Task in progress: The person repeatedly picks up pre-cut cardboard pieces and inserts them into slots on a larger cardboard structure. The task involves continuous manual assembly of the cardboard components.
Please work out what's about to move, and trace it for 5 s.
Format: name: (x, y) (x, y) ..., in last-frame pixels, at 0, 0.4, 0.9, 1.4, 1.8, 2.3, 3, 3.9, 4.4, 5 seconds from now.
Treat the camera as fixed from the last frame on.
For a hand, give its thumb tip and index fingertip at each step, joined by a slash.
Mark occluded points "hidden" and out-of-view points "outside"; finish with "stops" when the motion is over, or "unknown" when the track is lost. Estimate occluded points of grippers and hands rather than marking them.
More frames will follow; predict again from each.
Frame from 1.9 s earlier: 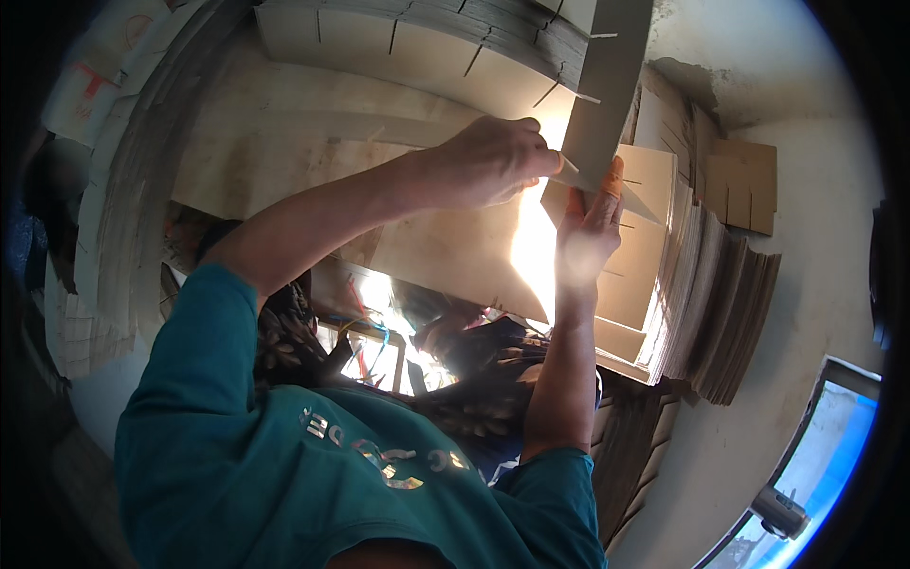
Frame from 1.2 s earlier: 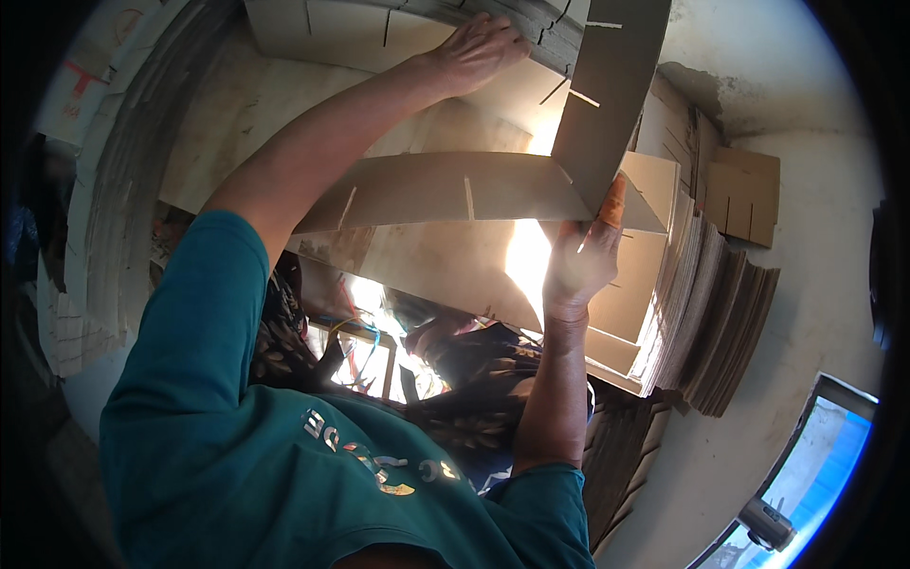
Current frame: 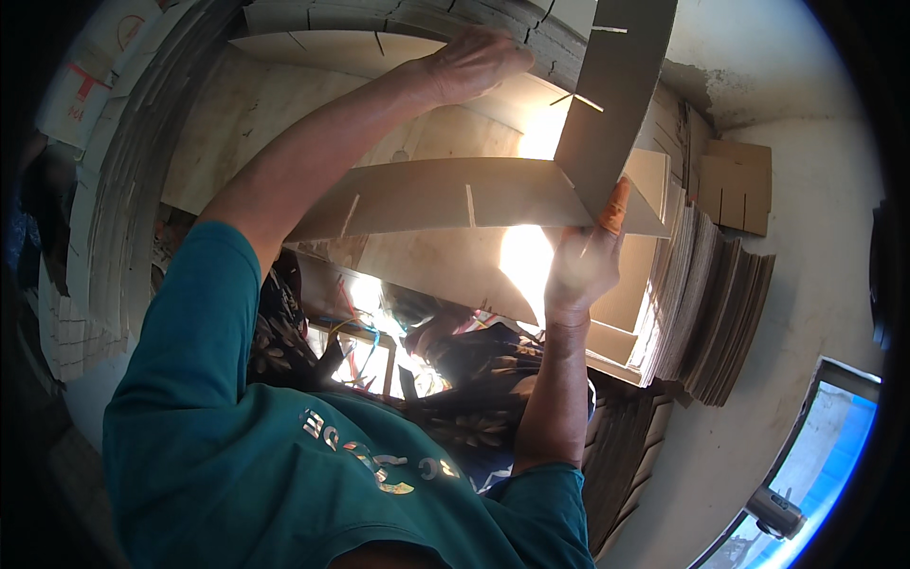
short slotted cardboard strip: (613, 100) (609, 110) (600, 132) (581, 131) (581, 135) (582, 140) (574, 190) (524, 245) stops
long slotted cardboard strip: (455, 195) (456, 200) (443, 216) (443, 226) (442, 228) (441, 230) (413, 269) (392, 258) (370, 242) (381, 226)
long slotted cardboard strip: (434, 68) (443, 67) (462, 149) (459, 162) (460, 164) (461, 167) (425, 200) (366, 164) stops
long slotted cardboard strip: (412, 24) (412, 24) (412, 24) (419, 50) (421, 52) (435, 60) (407, 79) (366, 97) stops
short slotted cardboard strip: (636, 256) (636, 256) (636, 256) (636, 256) (636, 256) (636, 256) (636, 256) (636, 256) (675, 203) (510, 210)
left hand: (498, 69)/(503, 65) (527, 80)/(537, 79) (541, 117)/(532, 77) (489, 60)/(501, 51) (497, 60)/(498, 54) (509, 61)/(522, 57) (517, 96)/(527, 96) (353, 210)/(355, 168) (363, 232)/(364, 209) (384, 189)/(385, 154)
right hand: (568, 206)/(623, 178) (568, 212)/(616, 182) (570, 247)/(611, 217) (547, 243)/(588, 214) unknown

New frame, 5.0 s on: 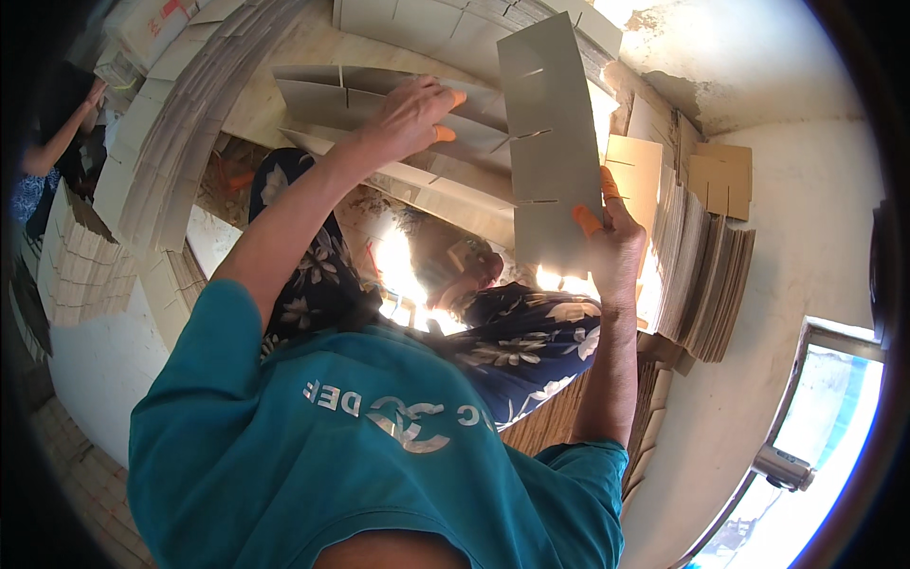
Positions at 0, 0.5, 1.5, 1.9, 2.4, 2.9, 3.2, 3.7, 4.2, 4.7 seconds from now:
short slotted cardboard strip: (552, 147) (543, 139) (509, 136) (512, 133) (502, 144) (514, 144) stops
short slotted cardboard strip: (633, 199) (633, 199) (633, 199) (633, 199) (633, 199) (633, 199) (633, 199) (671, 190) (536, 92) (465, 96)
left hand: (447, 134)/(453, 106) (436, 118)/(436, 108) (464, 75)/(464, 58) (444, 69)/(444, 67) (442, 71)/(447, 64) (429, 58)/(436, 32) (397, 82)/(407, 56) (387, 110)/(390, 83) (401, 159)/(408, 135) (408, 150)/(407, 146)
right hand: (584, 213)/(603, 172) (580, 199)/(588, 157) (531, 212)/(544, 165) (534, 205)/(541, 165) (520, 211)/(521, 190) (631, 258)/(662, 251) (629, 252)/(653, 250) (674, 246)/(678, 256) (595, 178)/(623, 152) (503, 162)/(531, 118)

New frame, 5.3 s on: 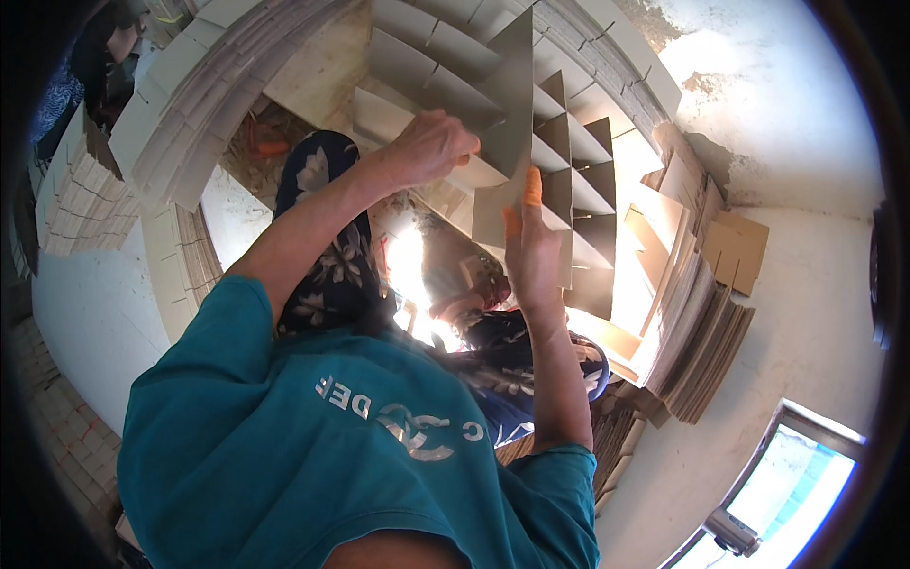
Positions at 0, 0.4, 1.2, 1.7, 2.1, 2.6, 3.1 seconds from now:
short slotted cardboard strip: (509, 128) (508, 129) (498, 149) (502, 151) (502, 151) (502, 151) hidden
short slotted cardboard strip: (643, 263) (643, 263) (643, 263) (643, 263) (676, 272) (663, 166) (471, 74)
left hand: (460, 161)/(465, 152) (468, 156)/(473, 147) (451, 60)/(478, 47) (471, 66)/(514, 49) (414, 86)/(443, 59) (395, 127)/(407, 82) (406, 134)/(412, 124)
right hand: (509, 212)/(534, 167) (513, 211)/(535, 166) (512, 226)/(525, 188) (635, 301)/(668, 302) (651, 308)/(667, 311) (655, 238)/(686, 219) (521, 164)/(549, 120)

